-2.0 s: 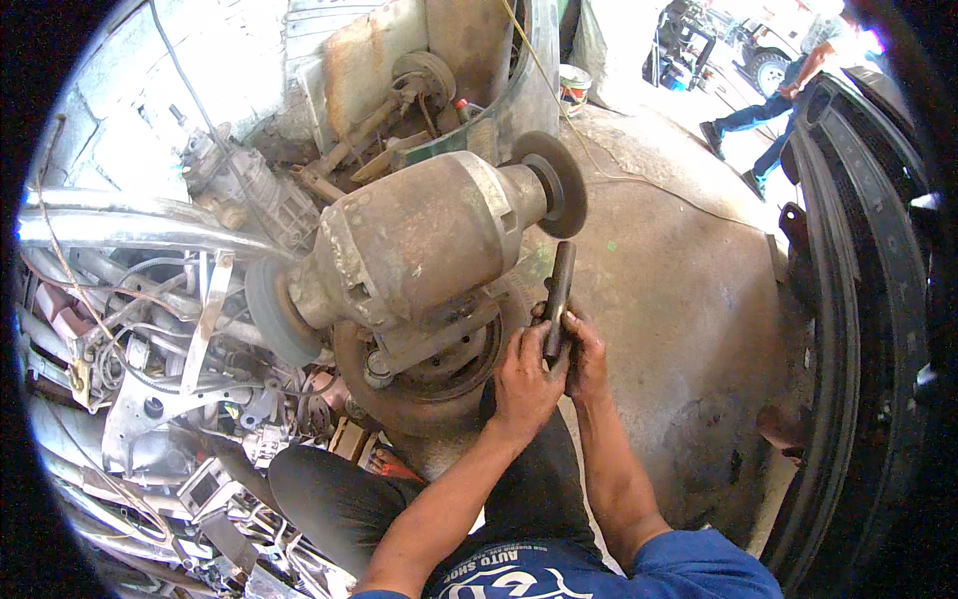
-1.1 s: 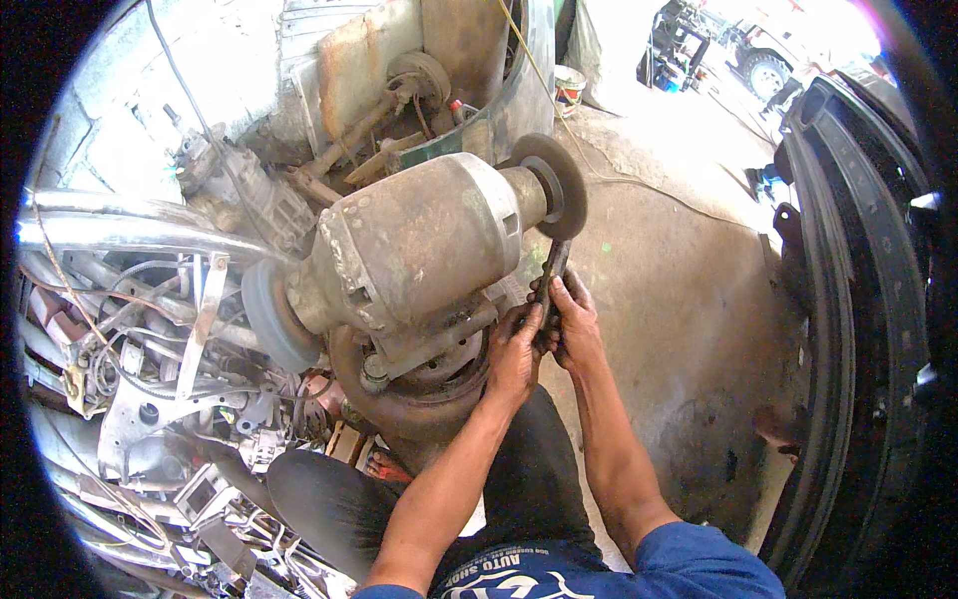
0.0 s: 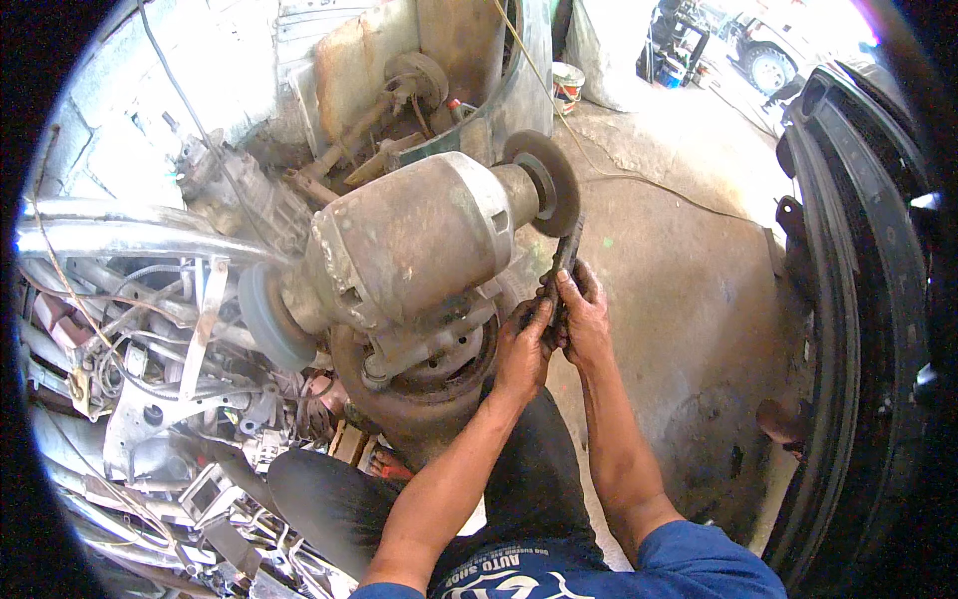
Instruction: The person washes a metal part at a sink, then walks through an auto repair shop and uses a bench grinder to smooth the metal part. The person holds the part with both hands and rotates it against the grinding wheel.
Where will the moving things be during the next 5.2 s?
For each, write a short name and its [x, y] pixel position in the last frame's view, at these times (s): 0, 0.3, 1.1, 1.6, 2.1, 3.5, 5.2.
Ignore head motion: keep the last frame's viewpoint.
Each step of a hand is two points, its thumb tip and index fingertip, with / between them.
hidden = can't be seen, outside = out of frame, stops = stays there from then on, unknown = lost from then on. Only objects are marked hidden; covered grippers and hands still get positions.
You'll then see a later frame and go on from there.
left hand: [543, 299]/[554, 301] [548, 292]/[558, 287] [548, 307]/[542, 301] [555, 310]/[546, 304] [562, 336]/[552, 331] [533, 300]/[551, 297] [552, 325]/[552, 333]
right hand: [562, 272]/[559, 265] [566, 262]/[563, 255] [563, 276]/[545, 264] [566, 280]/[548, 264] [574, 298]/[550, 279] [563, 272]/[551, 268] [562, 289]/[543, 282]

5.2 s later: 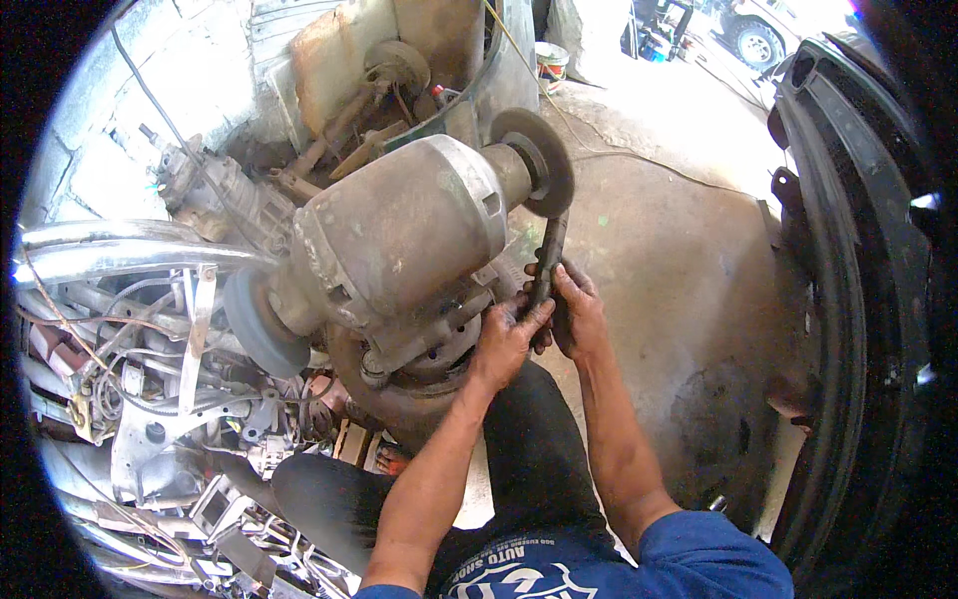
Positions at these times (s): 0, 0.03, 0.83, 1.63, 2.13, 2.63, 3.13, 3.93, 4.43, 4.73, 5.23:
dark metal tube: [546, 267] [547, 260] [549, 256] [539, 249] [534, 257] [523, 261] [523, 259] [514, 254] stops
left hand: [552, 304]/[552, 312] [552, 298]/[552, 308] [537, 273]/[551, 281] [526, 278]/[536, 293] [510, 286]/[534, 290] [498, 283]/[517, 291] [521, 298]/[515, 303] [468, 275]/[504, 286] stops
right hand: [560, 266]/[539, 260] [560, 261]/[540, 256] [558, 244]/[546, 240] [528, 252]/[540, 237] [537, 258]/[531, 245] [530, 258]/[519, 247] [538, 259]/[516, 242] [525, 253]/[513, 236] stops

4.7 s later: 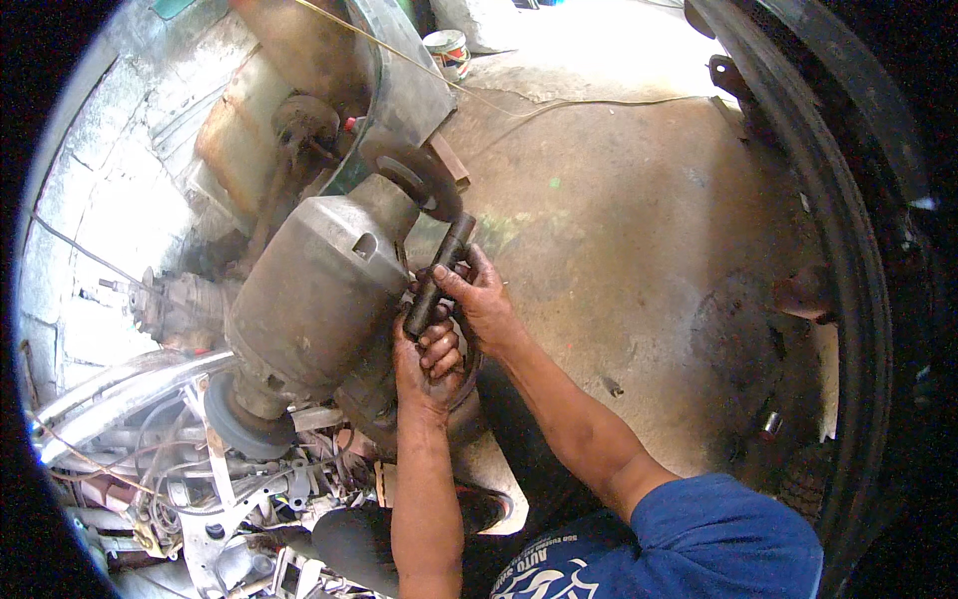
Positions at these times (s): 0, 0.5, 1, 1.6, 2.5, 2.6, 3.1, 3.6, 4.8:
dark metal tube: [439, 276] [441, 278] [446, 278] [484, 307] [384, 479] [404, 476] [373, 571] [249, 490] [433, 1]
small dark metal part with shiny tip: hidden hidden hidden hidden hidden [441, 319] [469, 355] [512, 409] hidden
left hand: [404, 307]/[436, 307] [406, 306]/[442, 305] [412, 308]/[450, 308] [500, 331]/[498, 333] [408, 499]/[412, 484] [424, 499]/[426, 486] [385, 585]/[382, 566] [276, 522]/[287, 519] [447, 2]/[430, 7]
right hand: [438, 268]/[444, 248] [445, 269]/[443, 250] [457, 273]/[438, 255] [508, 308]/[498, 281] [435, 330]/[444, 323] [430, 327]/[443, 321] [475, 359]/[470, 356] [493, 420]/[490, 416] unknown

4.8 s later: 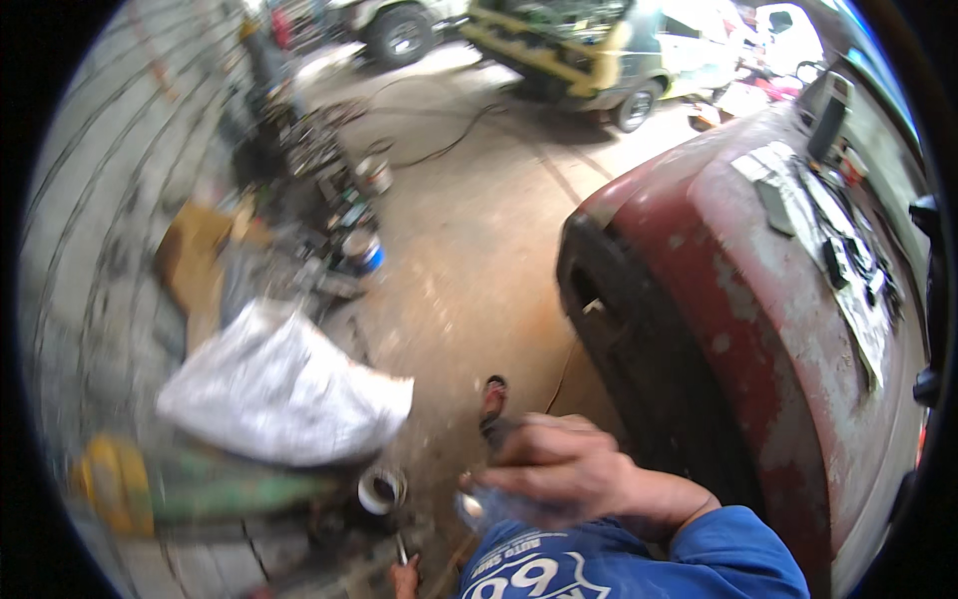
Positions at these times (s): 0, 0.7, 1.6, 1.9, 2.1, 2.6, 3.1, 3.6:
dark metal tube: [401, 554] hidden [547, 114] [636, 88] [678, 80] [714, 84] [741, 72] hidden
small dark metal part with shiny tip: [477, 505] [498, 140] [652, 82] [687, 99] [707, 106] [746, 93] [760, 95] [783, 98]
left hand: [418, 556]/[412, 565] [379, 316]/[370, 318] [551, 116]/[539, 117] [638, 89]/[630, 90] [679, 82]/[674, 83] [716, 85]/[709, 84] [743, 71]/[743, 75] [727, 95]/[720, 94]
right hand: [513, 497]/[489, 480] [495, 139]/[497, 135] [649, 81]/[652, 82] [684, 97]/[686, 99] [704, 104]/[706, 107] [744, 92]/[745, 94] [758, 94]/[760, 95] [782, 96]/[783, 97]

